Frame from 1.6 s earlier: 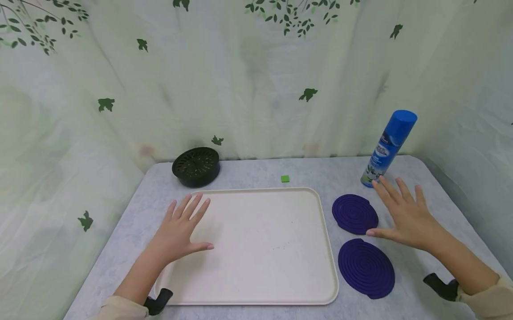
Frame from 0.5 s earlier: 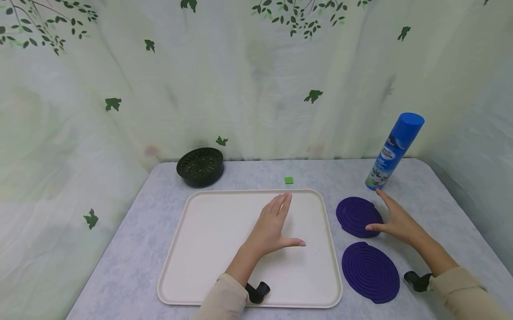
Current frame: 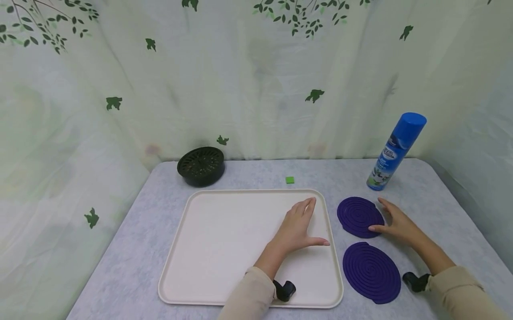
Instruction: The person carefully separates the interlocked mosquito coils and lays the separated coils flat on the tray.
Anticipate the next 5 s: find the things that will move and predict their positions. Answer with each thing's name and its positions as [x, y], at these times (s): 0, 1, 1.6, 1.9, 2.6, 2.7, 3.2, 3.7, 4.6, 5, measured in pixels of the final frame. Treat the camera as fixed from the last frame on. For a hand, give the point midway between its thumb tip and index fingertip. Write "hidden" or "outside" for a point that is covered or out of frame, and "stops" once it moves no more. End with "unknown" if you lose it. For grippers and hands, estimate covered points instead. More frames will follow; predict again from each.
small purple spiral mosquito coil: [361, 217] [360, 218] [357, 220] [357, 209] [324, 204] [319, 206] [307, 209] [300, 208] [294, 204] [294, 204]
small purple spiral mosquito coil: [361, 217] [360, 218] [357, 220] [357, 209] [324, 204] [320, 206] [307, 209] [301, 208] [296, 205] [295, 205]
left hand: [314, 220] [333, 224] [333, 223] [332, 210] [295, 200] [290, 201] [278, 201] [271, 200] [266, 199] [266, 199]
right hand: [366, 212] [365, 216] [365, 212] [366, 205] [339, 203] [335, 204] [323, 209] [318, 208] [308, 206] [308, 206]

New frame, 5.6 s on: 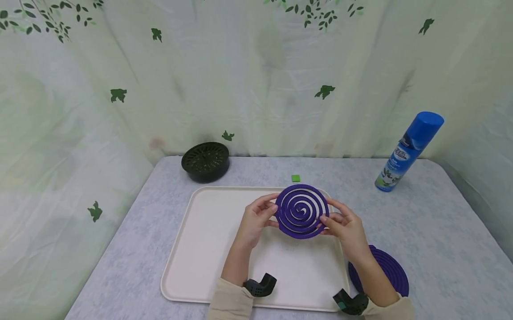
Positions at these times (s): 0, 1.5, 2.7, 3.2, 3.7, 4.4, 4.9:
small purple spiral mosquito coil: [301, 211] [234, 211] stops
small purple spiral mosquito coil: [302, 212] [294, 215] stops
left hand: [271, 201] [208, 207] [209, 205] [238, 196] [297, 222] [347, 268] [342, 272]
right hand: [316, 207] [304, 210] [301, 217] [323, 214] [361, 238] [376, 259] [373, 265]

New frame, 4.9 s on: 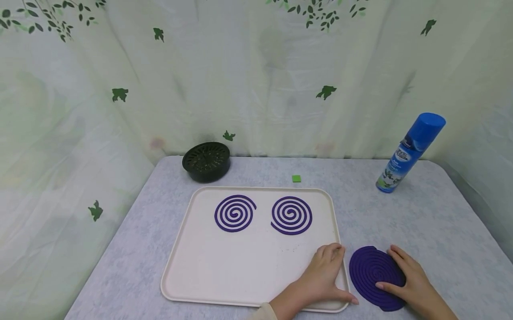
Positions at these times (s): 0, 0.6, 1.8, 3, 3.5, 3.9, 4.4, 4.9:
large purple spiral mosquito coil: [378, 278] [380, 279] [368, 253] [313, 230] [307, 223] [304, 220] stops
large purple spiral mosquito coil: [378, 278] [380, 279] [368, 253] [313, 230] [309, 224] [306, 221] stops
left hand: [343, 272] [345, 274] [334, 247] [282, 215] [276, 209] [272, 207] stops
right hand: [374, 266] [376, 261] [373, 231] [325, 212] [321, 208] [317, 207] stops

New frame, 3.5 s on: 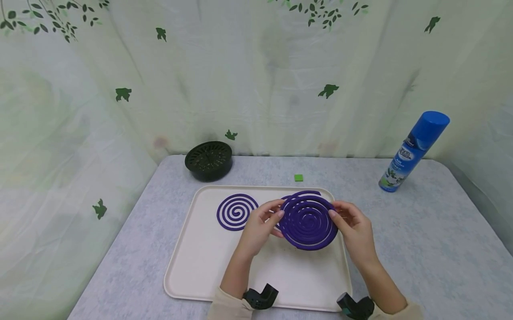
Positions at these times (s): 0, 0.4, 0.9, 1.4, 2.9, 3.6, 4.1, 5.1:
large purple spiral mosquito coil: [308, 221] [305, 219] [303, 217] [302, 218] [300, 224] [298, 225] [299, 226] [299, 231]
large purple spiral mosquito coil: [309, 222] [306, 220] [304, 220] [304, 221] [301, 226] [300, 227] [301, 228] [302, 232]
right hand: [323, 207] [319, 207] [319, 209] [318, 210] [316, 213] [314, 214] stops

